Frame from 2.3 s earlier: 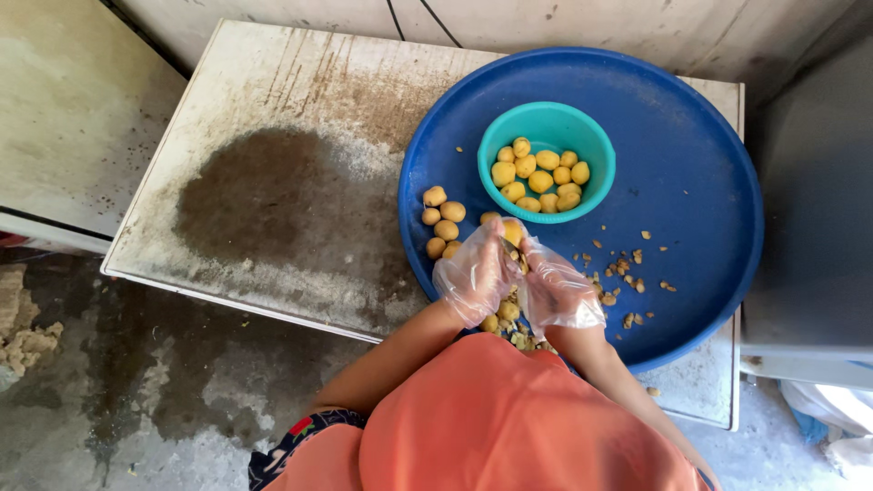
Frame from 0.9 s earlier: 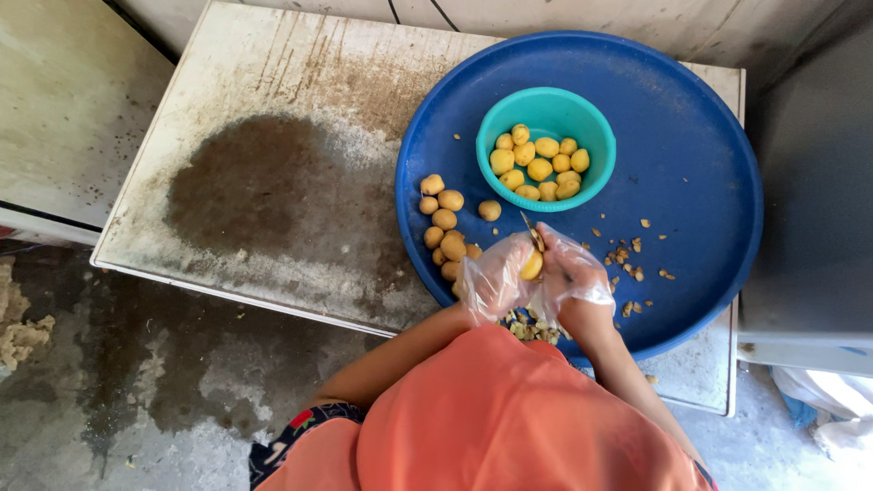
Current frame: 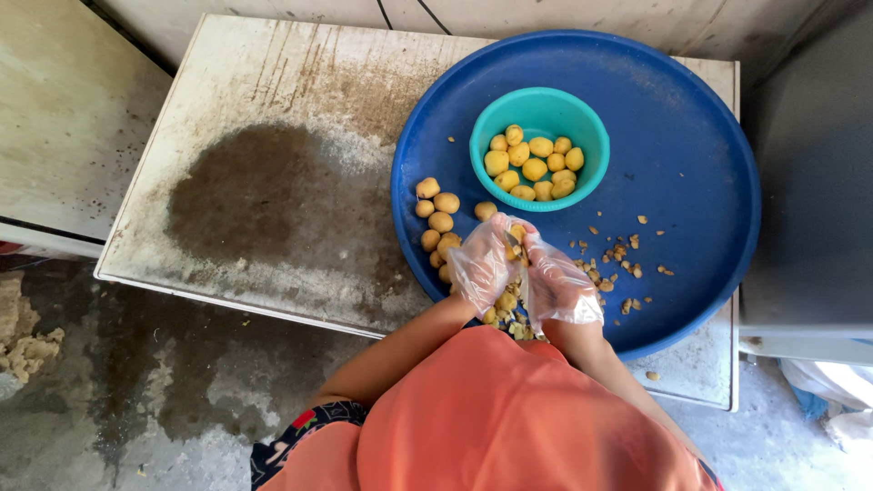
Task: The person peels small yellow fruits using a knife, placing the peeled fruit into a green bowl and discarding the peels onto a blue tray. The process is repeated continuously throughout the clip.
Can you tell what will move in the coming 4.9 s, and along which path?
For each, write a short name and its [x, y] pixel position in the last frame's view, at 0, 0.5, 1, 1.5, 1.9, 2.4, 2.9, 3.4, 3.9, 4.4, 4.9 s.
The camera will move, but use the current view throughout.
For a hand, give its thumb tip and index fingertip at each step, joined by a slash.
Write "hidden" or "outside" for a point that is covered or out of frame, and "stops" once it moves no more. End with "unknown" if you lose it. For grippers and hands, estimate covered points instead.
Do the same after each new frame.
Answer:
small paring knife: [518, 248] [523, 230] [515, 242] [508, 251] [509, 244] [527, 240] [522, 244] [518, 248] [516, 246] [519, 248] [534, 235]
small yellow potato-like fruit: [514, 237] [517, 258] [505, 253] [504, 234] [506, 236] [512, 247] [517, 245] [513, 233] [510, 234] [516, 238] [529, 259]
left hand: [520, 245]/[521, 234] [505, 237]/[510, 242] [498, 231]/[498, 232] [488, 218]/[505, 227] [501, 226]/[511, 239] [506, 225]/[515, 237] [508, 233]/[524, 242] [502, 225]/[523, 234] [507, 236]/[516, 238] [505, 237]/[518, 236] [531, 265]/[531, 241]
right hand: [531, 271]/[527, 242] [536, 254]/[533, 230] [525, 264]/[522, 238] [524, 275]/[516, 246] [526, 270]/[516, 240] [540, 261]/[536, 239] [535, 267]/[533, 239] [535, 274]/[528, 245] [530, 272]/[524, 241] [533, 272]/[530, 250] [545, 260]/[542, 240]

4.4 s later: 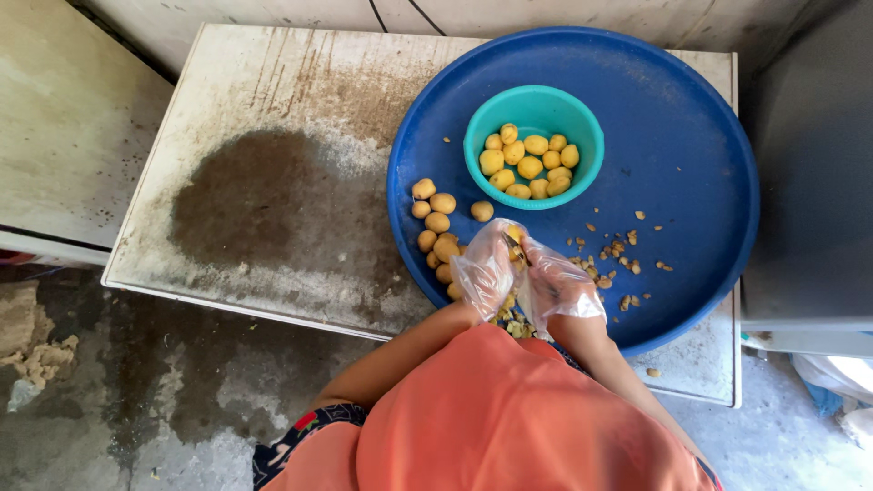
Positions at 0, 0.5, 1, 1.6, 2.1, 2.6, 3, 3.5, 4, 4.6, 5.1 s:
small paring knife: [516, 247] [531, 234] [515, 242] [536, 230] [526, 247] [537, 234] [522, 245] [525, 242] [531, 239] [533, 246] [548, 241]
small yellow potato-like fruit: [513, 237] [527, 258] [513, 230] [532, 260] [516, 248] [520, 239] [519, 227] [522, 226] [524, 229] [527, 235] [535, 248]
left hand: [502, 237]/[516, 235] [529, 264]/[528, 240] [502, 225]/[514, 226] [529, 245]/[536, 241] [511, 235]/[516, 230] [502, 223]/[525, 231] [502, 224]/[526, 220] [533, 249]/[527, 228] [530, 241]/[535, 236] [538, 248]/[539, 232] [543, 250]/[546, 234]
right hand: [530, 271]/[527, 249] [542, 258]/[539, 239] [532, 272]/[524, 245] [545, 251]/[543, 229] [535, 265]/[535, 242] [550, 257]/[544, 234] [536, 270]/[533, 242] [540, 271]/[536, 239] [538, 264]/[543, 234] [547, 266]/[542, 239] [558, 257]/[557, 231]

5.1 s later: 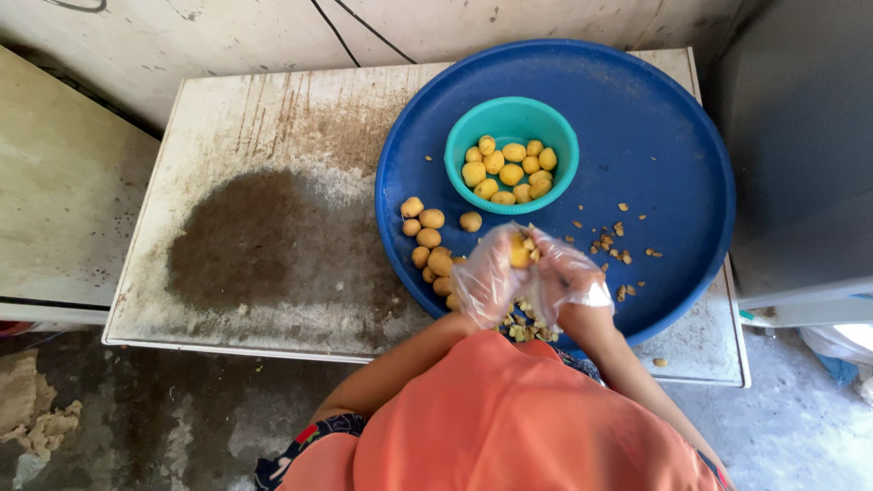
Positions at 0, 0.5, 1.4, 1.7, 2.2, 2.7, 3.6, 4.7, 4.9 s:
small paring knife: [529, 244] [516, 248] [505, 248] [513, 231] [530, 244] [511, 247] [522, 245] [510, 259] [510, 255]
small yellow potato-like fruit: [518, 252] [512, 244] [504, 239] [520, 257] [509, 239] [508, 236] [514, 249] [505, 244] [504, 241]
left hand: [526, 254]/[527, 237] [517, 258]/[516, 237] [511, 258]/[505, 233] [515, 249]/[520, 244] [493, 239]/[515, 236] [489, 234]/[511, 237] [518, 270]/[509, 248] [515, 270]/[504, 240] [514, 268]/[504, 239]
right hand: [541, 258]/[536, 233] [532, 269]/[527, 245] [522, 271]/[515, 247] [529, 261]/[525, 237] [544, 263]/[538, 239] [531, 273]/[522, 244] [539, 268]/[534, 242] [529, 275]/[522, 253] [530, 279]/[519, 252]

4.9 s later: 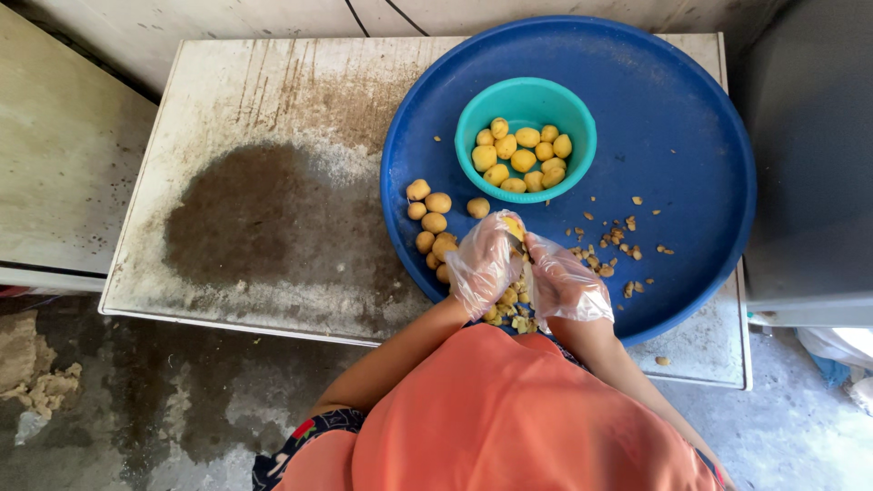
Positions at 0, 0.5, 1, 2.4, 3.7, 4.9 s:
small paring knife: [520, 245] [541, 223] [563, 230] [561, 240] [520, 254] [537, 257]
small yellow potato-like fruit: [511, 229] [531, 252] [534, 220] [514, 167] stops
small tan potato-like fruit: [438, 202] [438, 202] [438, 202] hidden [508, 235] [510, 249]
left hand: [521, 258]/[513, 228] [526, 255]/[529, 240] [533, 237]/[537, 221] [440, 209]/[442, 206] [499, 217]/[511, 226] [516, 246]/[517, 234]
right hand: [538, 271]/[530, 243] [553, 247]/[551, 225] [578, 251]/[578, 226] [577, 255]/[567, 240] [532, 269]/[528, 244] [544, 267]/[538, 246]

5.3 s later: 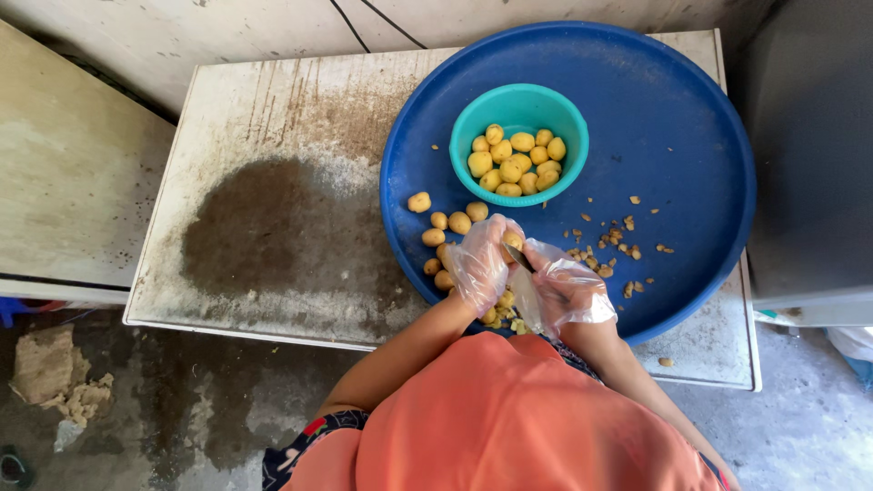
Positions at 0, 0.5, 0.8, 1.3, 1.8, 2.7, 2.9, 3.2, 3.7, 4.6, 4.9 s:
small paring knife: [524, 262] [525, 263] [525, 258] [528, 259] [535, 252] [521, 250] [537, 241] [531, 246] stops
small tan potato-like fruit: [510, 243] [513, 244] [515, 247] [514, 254] [529, 268] [520, 237] [528, 253] [526, 234] [515, 236] stops
left hand: [513, 238]/[517, 242] [513, 236]/[519, 241] [517, 241]/[521, 242] [519, 252]/[519, 239] [527, 256]/[527, 245] [514, 230]/[521, 229] [521, 233]/[527, 238] [517, 217]/[530, 234] [491, 209]/[527, 233] [502, 211]/[525, 227] [499, 212]/[523, 228]

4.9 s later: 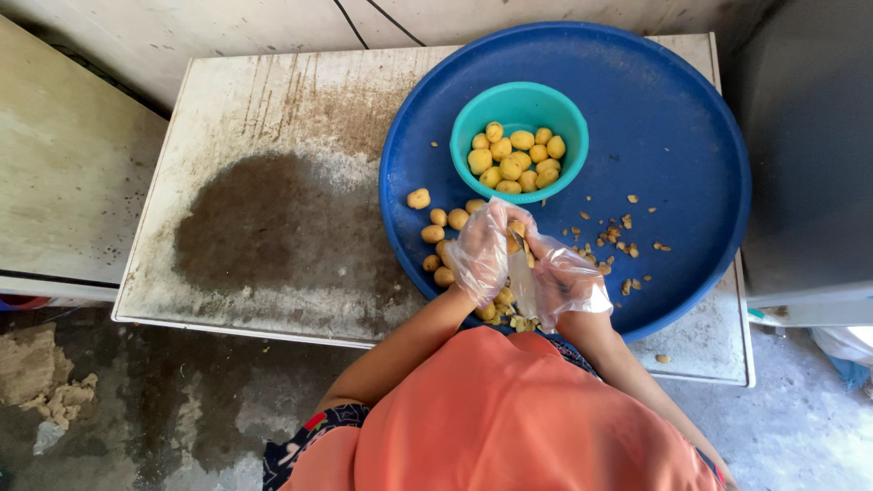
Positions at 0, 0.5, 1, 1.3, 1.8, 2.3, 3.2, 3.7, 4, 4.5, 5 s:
small paring knife: [525, 248] [521, 250] [520, 252] [521, 253] [525, 250] [546, 234] [522, 244] [527, 238] [537, 240] [518, 246] [534, 246]
small tan potato-like fruit: [514, 235] [511, 237] [510, 241] [509, 244] [510, 246] [517, 242] [520, 228] [520, 232] [527, 251] [515, 235] [522, 250]
left hand: [498, 208]/[521, 225] [496, 213]/[514, 226] [489, 208]/[511, 226] [487, 209]/[509, 228] [488, 208]/[515, 231] [495, 210]/[523, 228] [503, 212]/[540, 228] [506, 219]/[529, 239] [525, 238]/[535, 251] [506, 228]/[519, 231] [523, 247]/[525, 236]
right hand: [538, 268]/[533, 242] [537, 271]/[530, 240] [536, 271]/[531, 246] [535, 275]/[529, 248] [538, 271]/[534, 249] [554, 254]/[550, 230] [537, 269]/[531, 238] [538, 260]/[534, 230] [547, 254]/[544, 227] [535, 272]/[528, 242] [545, 265]/[542, 241]

